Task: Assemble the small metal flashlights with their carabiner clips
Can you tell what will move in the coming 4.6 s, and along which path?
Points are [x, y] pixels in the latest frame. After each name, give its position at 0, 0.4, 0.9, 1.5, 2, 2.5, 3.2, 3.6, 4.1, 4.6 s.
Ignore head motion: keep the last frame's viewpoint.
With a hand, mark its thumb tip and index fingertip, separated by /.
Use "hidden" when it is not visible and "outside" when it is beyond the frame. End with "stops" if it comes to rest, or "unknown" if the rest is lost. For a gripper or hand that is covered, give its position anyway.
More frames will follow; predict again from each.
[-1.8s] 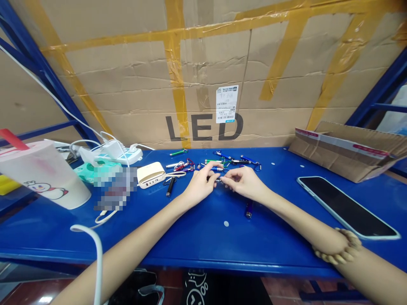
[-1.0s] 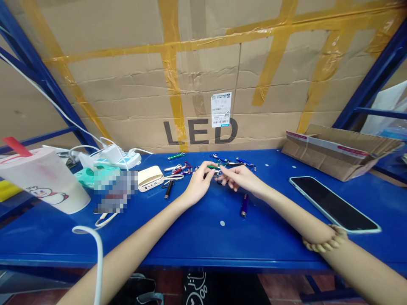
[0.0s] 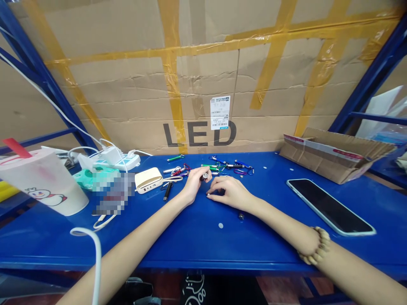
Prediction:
black metal flashlight: [203, 177] [207, 179] [207, 178] [205, 178] [208, 179] [206, 179] [203, 179] [207, 180] [212, 180] [212, 179]
left hand: [210, 165]/[207, 179] [215, 162]/[211, 180] [214, 163]/[212, 180] [209, 160]/[206, 182] [211, 165]/[209, 184] [207, 164]/[208, 182] [203, 162]/[206, 174] [213, 164]/[214, 176] [218, 169]/[217, 181] [217, 167]/[216, 179]
right hand: [209, 195]/[208, 194] [217, 176]/[213, 176] [214, 182]/[210, 181] [215, 189]/[215, 189] [216, 178]/[210, 178] [213, 184]/[208, 179] [227, 181]/[227, 178] [231, 183]/[227, 181] [223, 176]/[219, 173] [219, 174]/[216, 170]

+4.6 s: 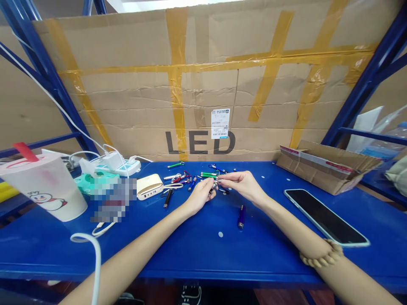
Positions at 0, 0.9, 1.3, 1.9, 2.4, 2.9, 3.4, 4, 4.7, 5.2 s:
black metal flashlight: [212, 187] [211, 187] [212, 185] [211, 188] [209, 186] [214, 187] [214, 185] [212, 186] [210, 187] [201, 177]
left hand: [218, 175]/[217, 187] [218, 188]/[217, 190] [220, 186]/[222, 185] [215, 187]/[221, 185] [215, 186]/[220, 176] [215, 187]/[223, 180] [216, 185]/[223, 178] [214, 187]/[218, 184] [214, 187]/[217, 184] [209, 177]/[207, 176]
right hand: [220, 182]/[216, 178] [217, 189]/[226, 192] [216, 184]/[220, 191] [218, 185]/[219, 187] [225, 184]/[220, 186] [217, 183]/[222, 192] [216, 181]/[219, 186] [215, 183]/[219, 190] [215, 182]/[219, 190] [226, 188]/[225, 183]

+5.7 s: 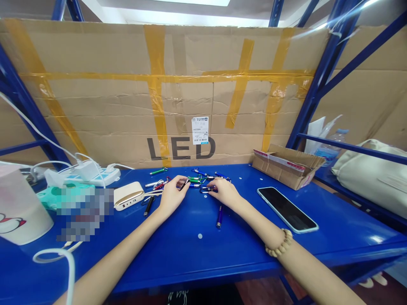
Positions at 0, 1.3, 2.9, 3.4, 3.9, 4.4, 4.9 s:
right hand: [210, 191]/[206, 187] [219, 193]/[217, 188] [197, 191]/[193, 187] [196, 194]/[193, 196] [195, 191]/[192, 190] [197, 185]/[191, 182] [197, 190]/[189, 179]

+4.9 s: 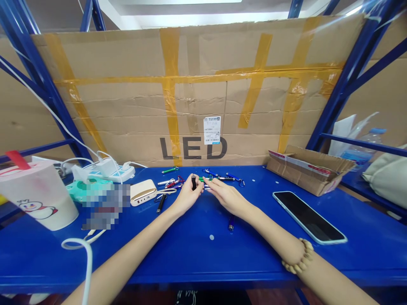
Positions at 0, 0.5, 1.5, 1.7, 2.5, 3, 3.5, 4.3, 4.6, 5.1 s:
black metal flashlight: [194, 183] [194, 183] [194, 185] [196, 185] [200, 188] hidden hidden hidden hidden hidden
blue flashlight with carabiner: hidden hidden hidden hidden hidden hidden [237, 179] [244, 167] [240, 177] [241, 173]
left hand: [207, 181]/[197, 182] [203, 182]/[196, 185] [204, 183]/[198, 185] [205, 183]/[198, 187] [205, 193]/[208, 190] [195, 178]/[193, 186] [188, 186]/[181, 177] [191, 184]/[189, 177] [186, 196]/[173, 179] [188, 184]/[187, 181]
right hand: [209, 191]/[200, 179] [208, 193]/[201, 185] [207, 193]/[202, 191] [208, 190]/[205, 193] [210, 187]/[202, 183] [218, 180]/[214, 167] [233, 181]/[235, 170] [249, 156]/[245, 159] [234, 179]/[238, 175] [239, 175]/[240, 172]

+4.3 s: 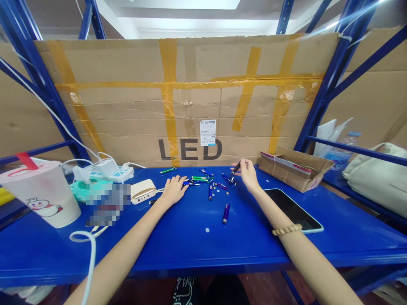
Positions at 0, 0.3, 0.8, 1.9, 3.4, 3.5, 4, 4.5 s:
purple flashlight body: [226, 213] [226, 213] [226, 213] [203, 189] [203, 188] [203, 188] [194, 184] [194, 207]
blue flashlight with carabiner: [237, 167] [234, 176] [235, 172] hidden [235, 180] stops
left hand: [188, 183]/[187, 176] [184, 194]/[171, 178] [185, 183]/[185, 181] [201, 191]/[208, 183] [205, 186]/[209, 190] [205, 187]/[209, 190] [199, 183]/[199, 186] [201, 182]/[199, 184]
right hand: [241, 157]/[239, 160] [228, 178]/[232, 174] [233, 174]/[234, 172] [224, 194]/[223, 194] [205, 187]/[204, 177] [204, 188]/[203, 180] [221, 184]/[218, 181] [220, 184]/[219, 187]

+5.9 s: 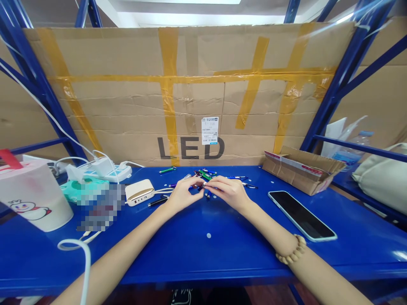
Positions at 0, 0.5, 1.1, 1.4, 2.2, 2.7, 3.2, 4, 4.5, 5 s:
dark purple flashlight body: [196, 186] [193, 182] [195, 184] [194, 184] [198, 183] [183, 176] [192, 187] [200, 196] [200, 196] [203, 202]
left hand: [203, 189]/[206, 185] [198, 184]/[201, 180] [201, 185]/[205, 180] [200, 184]/[205, 179] [200, 184]/[207, 180] [188, 172]/[186, 176] [199, 188]/[194, 193] [208, 194]/[200, 202] [204, 199]/[199, 202] [207, 202]/[207, 206]
right hand: [208, 187]/[204, 187] [207, 186]/[203, 181] [206, 196]/[207, 196] [208, 191]/[207, 192] [206, 188]/[202, 183] [231, 161]/[228, 158] [217, 190]/[217, 191] [217, 190]/[218, 191] [203, 192]/[202, 193] [205, 197]/[202, 198]

